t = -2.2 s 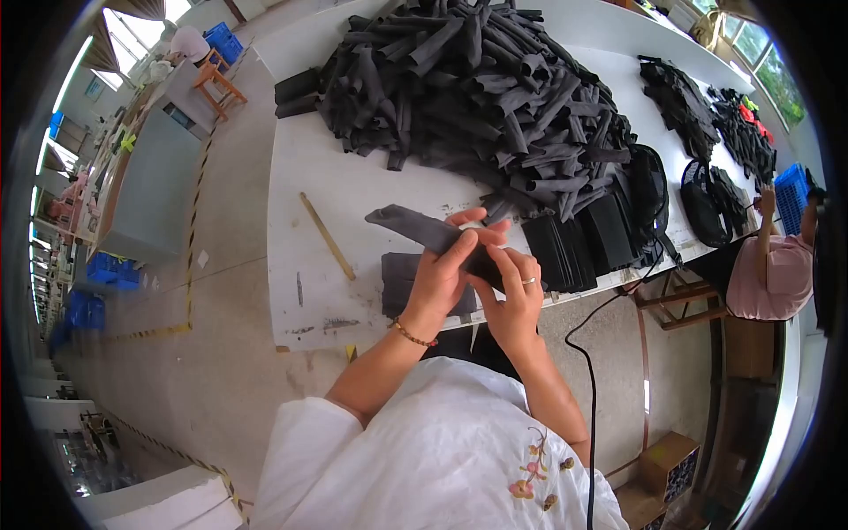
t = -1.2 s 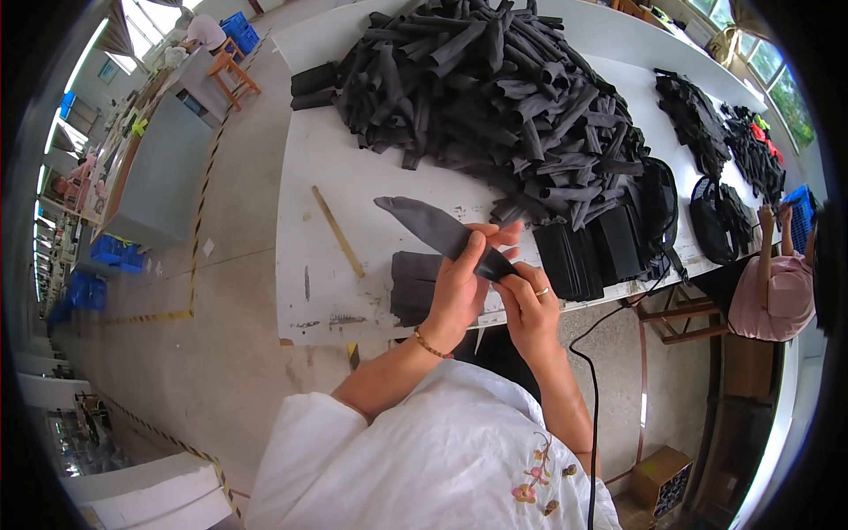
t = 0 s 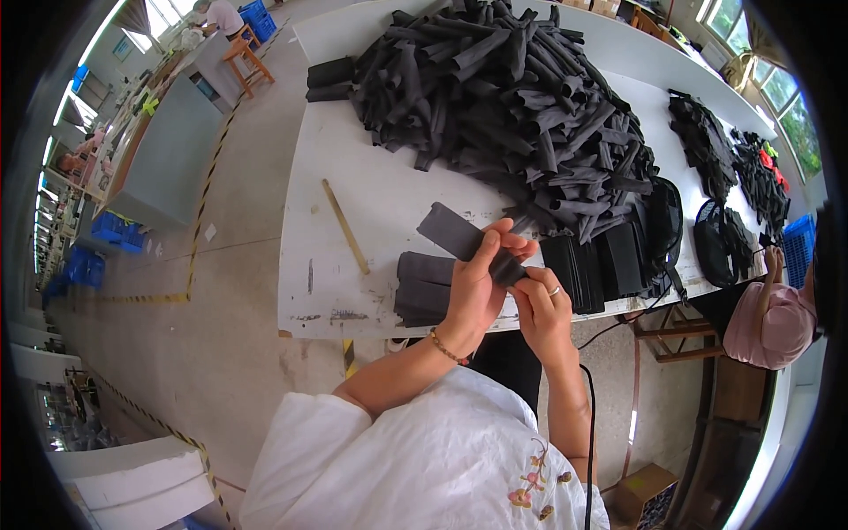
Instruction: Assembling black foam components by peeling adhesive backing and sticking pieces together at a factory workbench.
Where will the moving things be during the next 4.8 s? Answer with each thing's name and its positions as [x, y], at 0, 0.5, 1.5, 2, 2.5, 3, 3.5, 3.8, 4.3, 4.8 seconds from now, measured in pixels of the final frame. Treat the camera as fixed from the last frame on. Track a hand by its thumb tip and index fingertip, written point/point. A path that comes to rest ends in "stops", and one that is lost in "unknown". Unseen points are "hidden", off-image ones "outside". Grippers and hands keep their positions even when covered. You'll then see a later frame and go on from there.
gray fabric sleeve: [469, 242] [470, 244] [466, 236] [470, 237] [475, 230] [486, 252] [457, 256] [456, 275] stops
left hand: [490, 234]/[507, 223] [490, 233]/[507, 224] [484, 225]/[504, 211] [484, 222]/[507, 207] [458, 220]/[466, 225] [455, 226]/[459, 226] [406, 244]/[407, 244] [382, 255]/[378, 252] [413, 113]/[412, 114] [438, 109]/[430, 110]
right hand: [514, 287]/[521, 284] [512, 284]/[519, 281] [506, 280]/[513, 277] [522, 262]/[513, 267] [503, 287]/[511, 271] [514, 281]/[510, 284] [495, 263]/[495, 257] [483, 280]/[494, 268] [542, 285]/[555, 272] [539, 288]/[548, 275]

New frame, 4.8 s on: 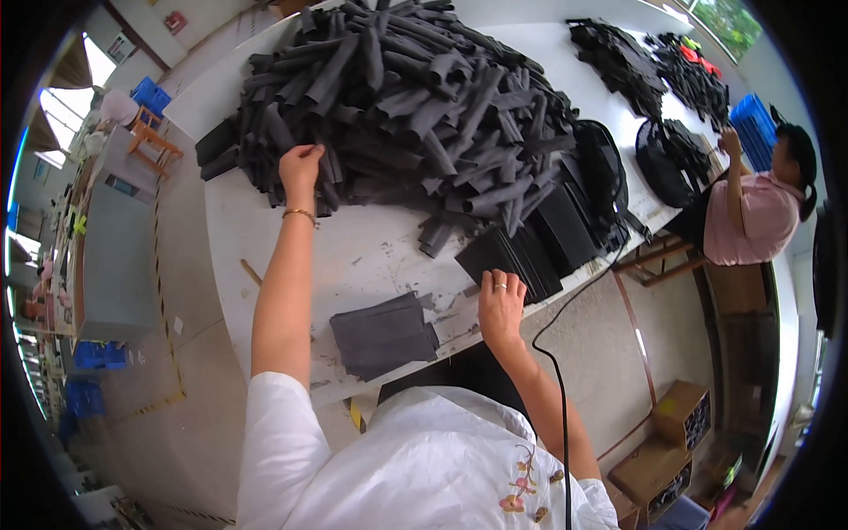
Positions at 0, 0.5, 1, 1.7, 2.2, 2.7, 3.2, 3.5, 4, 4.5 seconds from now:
gray fabric sleeve: [327, 166] [373, 235] [393, 246] [399, 248] [411, 253] [413, 258] [413, 258] [415, 263] [397, 276] [399, 269]
black rectangular insert: [482, 265] [464, 318] [490, 324] [469, 290] [463, 281] [464, 284] [464, 284] [472, 286] [461, 304] [454, 311]
left hand: [320, 145]/[314, 147] [365, 233]/[367, 217] [394, 235]/[405, 237] [409, 240]/[414, 239] [419, 248]/[423, 240] [418, 253]/[421, 240] [420, 257]/[421, 238] [444, 274]/[415, 235] [448, 274]/[459, 263] [438, 271]/[457, 277]
right hand: [487, 290]/[491, 274] [476, 337]/[474, 320] [481, 341]/[475, 323] [471, 305]/[479, 276] [476, 293]/[474, 276] [482, 297]/[475, 278] [484, 300]/[473, 278] [474, 298]/[474, 276] [448, 312]/[460, 293] [450, 321]/[460, 307]

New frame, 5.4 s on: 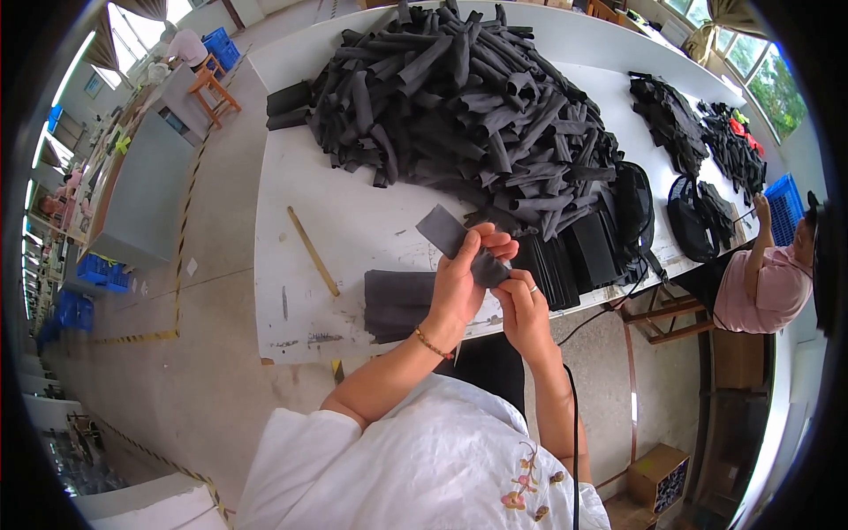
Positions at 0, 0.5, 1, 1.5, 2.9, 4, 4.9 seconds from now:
gray fabric sleeve: [462, 246] [460, 245] [470, 254] [487, 252] [496, 249] [493, 257] [414, 280]
left hand: [471, 231]/[490, 228] [470, 233]/[490, 228] [433, 234]/[441, 225] [432, 230]/[437, 222] [410, 225]/[412, 223] [446, 231]/[446, 235] [376, 246]/[379, 248]
right hand: [495, 290]/[503, 286] [497, 285]/[500, 280] [500, 293]/[509, 285] [507, 278]/[516, 280] [508, 281]/[513, 269] [512, 288]/[505, 279] [468, 271]/[468, 274]

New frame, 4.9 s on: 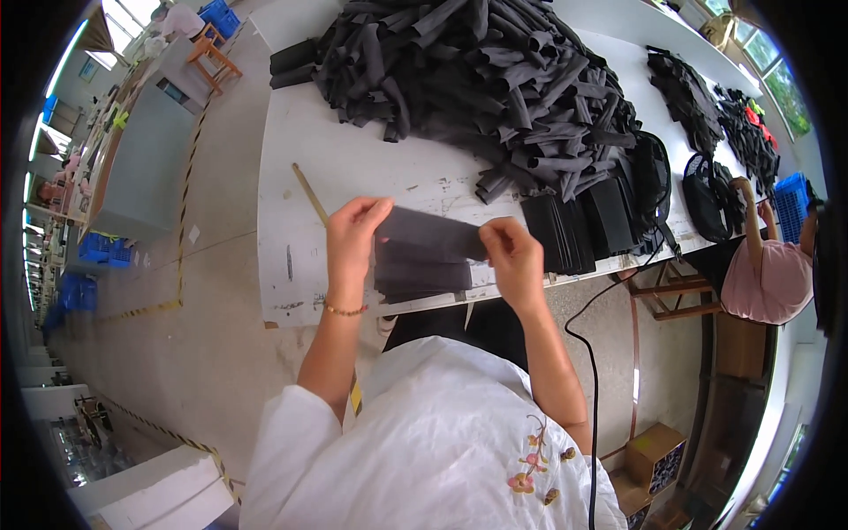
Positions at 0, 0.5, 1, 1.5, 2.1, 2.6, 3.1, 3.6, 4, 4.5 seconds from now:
gray fabric sleeve: hidden hidden [396, 107] [416, 132] [445, 139] [488, 193] [492, 190] [477, 185] [486, 209] [451, 187]
black rectangular insert: hidden [541, 222] [511, 240] [504, 243] [534, 259] [504, 241] [500, 250] [508, 246] [522, 223] [519, 224]
left hand: [386, 201]/[389, 203] [371, 142]/[372, 143] [396, 93]/[393, 92] [406, 128]/[410, 147] [442, 144]/[451, 146] [480, 196]/[491, 197] [492, 184]/[494, 186] [486, 180]/[492, 183] [500, 228]/[501, 220] [473, 192]/[474, 192]
right hand: [485, 230]/[484, 233] [529, 243]/[544, 227] [515, 263]/[521, 247] [514, 256]/[516, 237] [540, 239]/[527, 230] [514, 218]/[523, 212] [514, 216]/[520, 219] [525, 219]/[521, 224] [538, 210]/[552, 214] [512, 247]/[530, 243]

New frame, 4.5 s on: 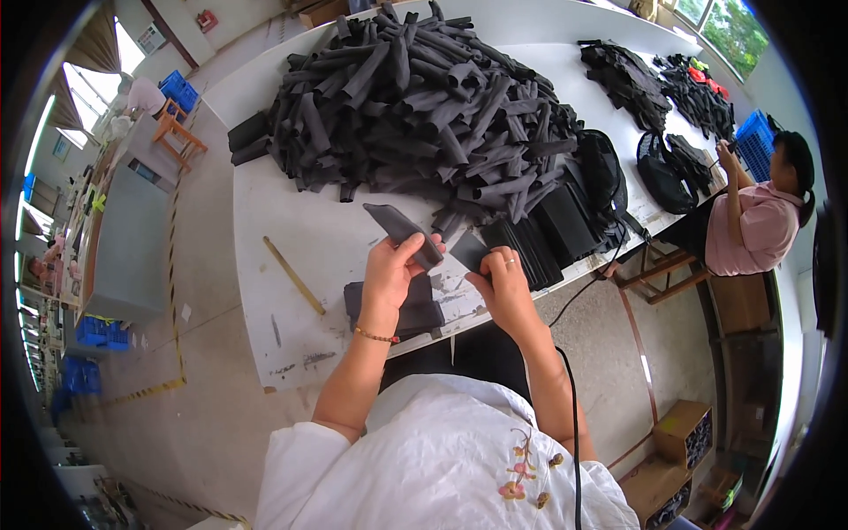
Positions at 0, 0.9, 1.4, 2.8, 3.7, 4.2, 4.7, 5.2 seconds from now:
gray fabric sleeve: [403, 235] [409, 239] [405, 238] [401, 249] [426, 255] [439, 264] stops
black rectangular insert: [473, 254] [452, 257] [453, 257] [449, 275] [475, 278] hidden hidden hidden
left hand: [423, 236]/[425, 234] [419, 234]/[422, 229] [418, 233]/[418, 225] [419, 242]/[437, 240] [419, 232]/[434, 222] [432, 237]/[449, 230] [444, 253]/[463, 245] [441, 251]/[457, 243]
right hand: [472, 277]/[486, 269] [470, 270]/[465, 255] [463, 271]/[461, 249] [456, 292]/[460, 285] [472, 291]/[479, 284] [477, 304]/[483, 300] [472, 302]/[478, 299] [468, 299]/[474, 297]

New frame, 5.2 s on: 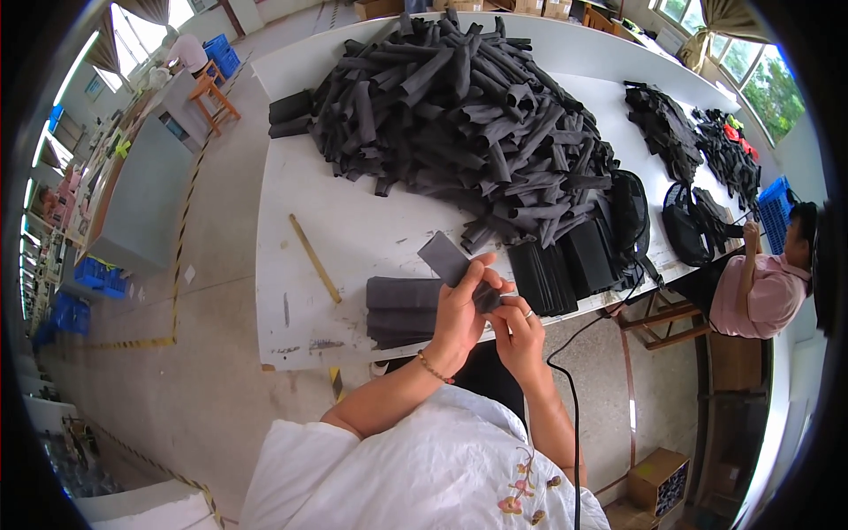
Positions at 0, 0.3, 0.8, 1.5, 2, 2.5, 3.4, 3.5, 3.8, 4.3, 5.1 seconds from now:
gray fabric sleeve: [460, 272] [456, 269] [451, 268] [451, 262] [461, 273] [414, 313] [420, 322] stops
gray fabric sleeve: hidden hidden hidden hidden hidden hidden [356, 105] [361, 106] [386, 139] [430, 217] [450, 232]
black rectangular insert: hidden hidden hidden hidden hidden hidden [508, 278] [505, 276] [512, 272] [479, 281] [484, 268]
left hand: [475, 263]/[490, 258] [470, 260]/[488, 256] [462, 253]/[485, 242] [448, 241]/[468, 232] [386, 239]/[406, 246] [370, 300]/[371, 307] [370, 116]/[349, 118] [366, 117]/[358, 119] [386, 138]/[389, 139] [430, 216]/[441, 214] [458, 235]/[462, 232]
right hand: [490, 314]/[496, 313] [487, 313]/[493, 310] [491, 291]/[490, 296] [476, 291]/[480, 287] [505, 302]/[501, 291] [458, 309]/[458, 291] [498, 301]/[516, 283] [504, 301]/[511, 294] [519, 290]/[520, 283] [469, 304]/[489, 293] [503, 288]/[498, 269]

